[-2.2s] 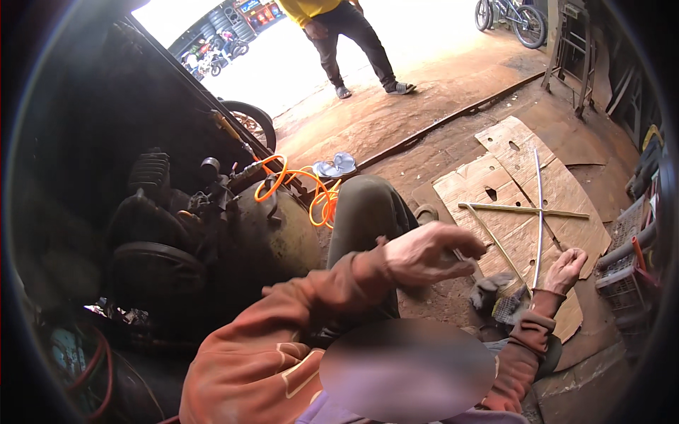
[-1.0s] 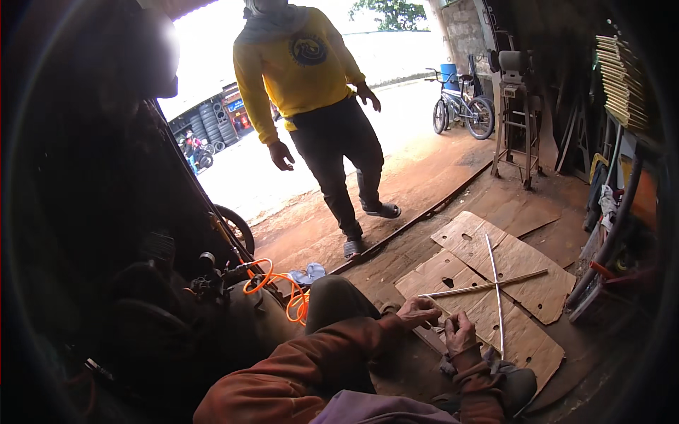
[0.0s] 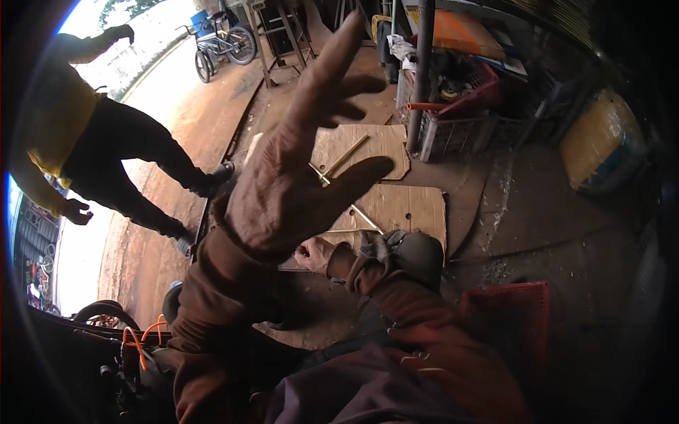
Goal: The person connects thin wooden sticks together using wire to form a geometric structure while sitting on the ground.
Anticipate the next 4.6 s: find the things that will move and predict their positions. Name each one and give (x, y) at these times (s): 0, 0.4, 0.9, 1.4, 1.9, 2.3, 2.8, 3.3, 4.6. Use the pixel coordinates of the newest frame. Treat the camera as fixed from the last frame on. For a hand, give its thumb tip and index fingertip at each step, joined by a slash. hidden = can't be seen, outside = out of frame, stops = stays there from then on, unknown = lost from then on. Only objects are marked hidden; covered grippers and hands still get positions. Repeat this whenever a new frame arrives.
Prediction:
thin piece of wire: hidden (302, 234) (296, 244) (296, 246) hidden hidden hidden hidden hidden
left hand: (372, 167)/(349, 45) (293, 246)/(294, 236) (290, 252)/(290, 250) (287, 256)/(287, 256) (258, 227)/(256, 226) (224, 255)/(223, 253) (230, 302)/(230, 300) (229, 307)/(228, 304) (163, 355)/(157, 347)
right hand: (297, 256)/(300, 255) (304, 240)/(307, 245) (308, 235)/(309, 243) (303, 247)/(306, 251) (365, 180)/(362, 188) (338, 215)/(340, 216) (330, 243)/(337, 238) (325, 260)/(330, 254) (340, 284)/(345, 277)

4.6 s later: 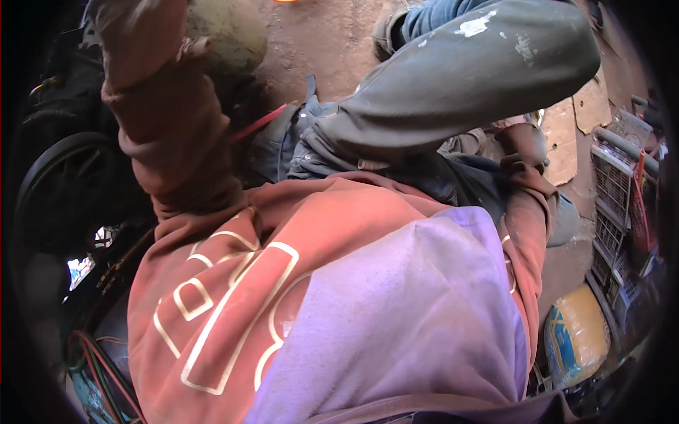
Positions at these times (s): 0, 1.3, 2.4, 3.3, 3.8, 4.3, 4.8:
small gray cylindrical metal tool: hidden (367, 137) (529, 51) (578, 94) (608, 131) (599, 102) (588, 77)
right hand: (485, 98)/(492, 99) (366, 150)/(357, 137) (536, 51)/(510, 26) (524, 57)/(521, 50) (601, 112)/(596, 108) unknown

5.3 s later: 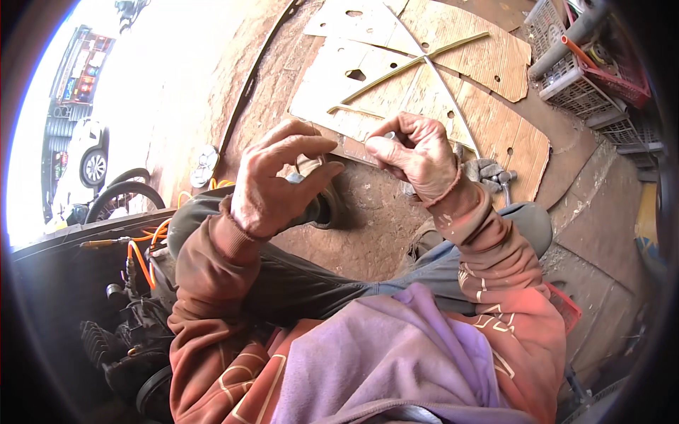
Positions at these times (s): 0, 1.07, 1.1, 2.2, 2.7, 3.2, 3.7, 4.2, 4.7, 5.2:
small gray cylindrical metal tool: (390, 137) (408, 138) (409, 137) (389, 158) (410, 139) (390, 160) (387, 161) (407, 142) (397, 155) (395, 156)
thin piece of wire: (324, 160) hidden hidden (358, 164) (359, 163) (359, 167) (358, 164) (359, 161) (358, 164) (354, 172)
left hand: (332, 168)/(333, 148) (331, 158)/(333, 153) (332, 158)/(334, 154) (354, 179)/(356, 176) (344, 167)/(348, 168) (354, 176)/(357, 178) (356, 177)/(359, 179) (346, 185)/(352, 175) (349, 174)/(350, 173) (346, 172)/(350, 173)
right hand: (371, 141)/(371, 142) (379, 138)/(380, 140) (380, 137)/(380, 138) (359, 160)/(362, 162) (382, 132)/(383, 138) (362, 161)/(364, 165) (365, 162)/(367, 167) (379, 139)/(384, 148) (372, 160)/(374, 159) (367, 156)/(370, 160)

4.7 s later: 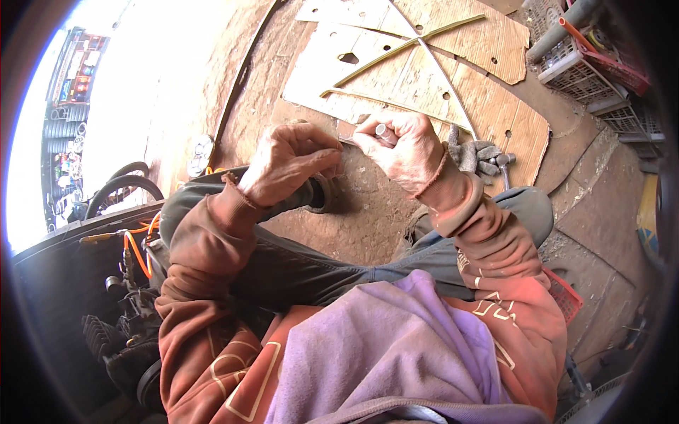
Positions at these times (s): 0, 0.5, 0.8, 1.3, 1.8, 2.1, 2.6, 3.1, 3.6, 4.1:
small gray cylindrical metal tool: (385, 134) (383, 135) (383, 135) (382, 144) stops
thin piece of wire: (346, 144) (341, 152) (331, 149) (346, 153) (349, 149) (349, 148) (347, 144) stops
left hand: (337, 155)/(338, 154) (332, 152)/(338, 153) (322, 138)/(334, 146) (338, 151)/(346, 159) stops

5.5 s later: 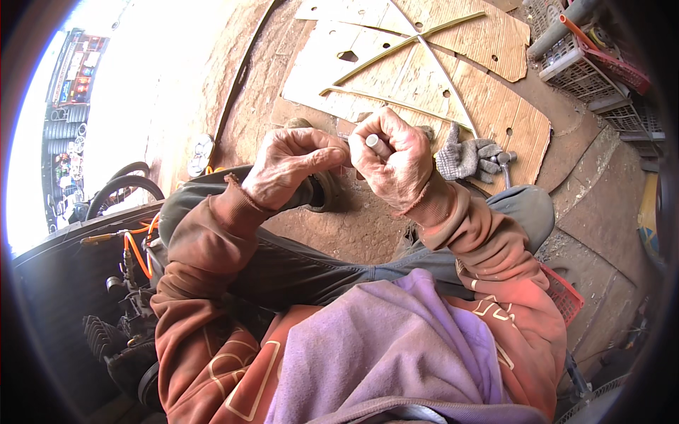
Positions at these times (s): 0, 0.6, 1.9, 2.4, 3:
small gray cylindrical metal tool: (377, 145) (377, 145) (458, 119) hidden hidden
left hand: (337, 156)/(342, 158) (337, 155)/(341, 157) (322, 124)/(328, 130) (316, 118)/(326, 122) (308, 124)/(318, 124)
right hand: (356, 138)/(359, 141) (356, 138)/(359, 142) (403, 148)/(394, 138) unknown

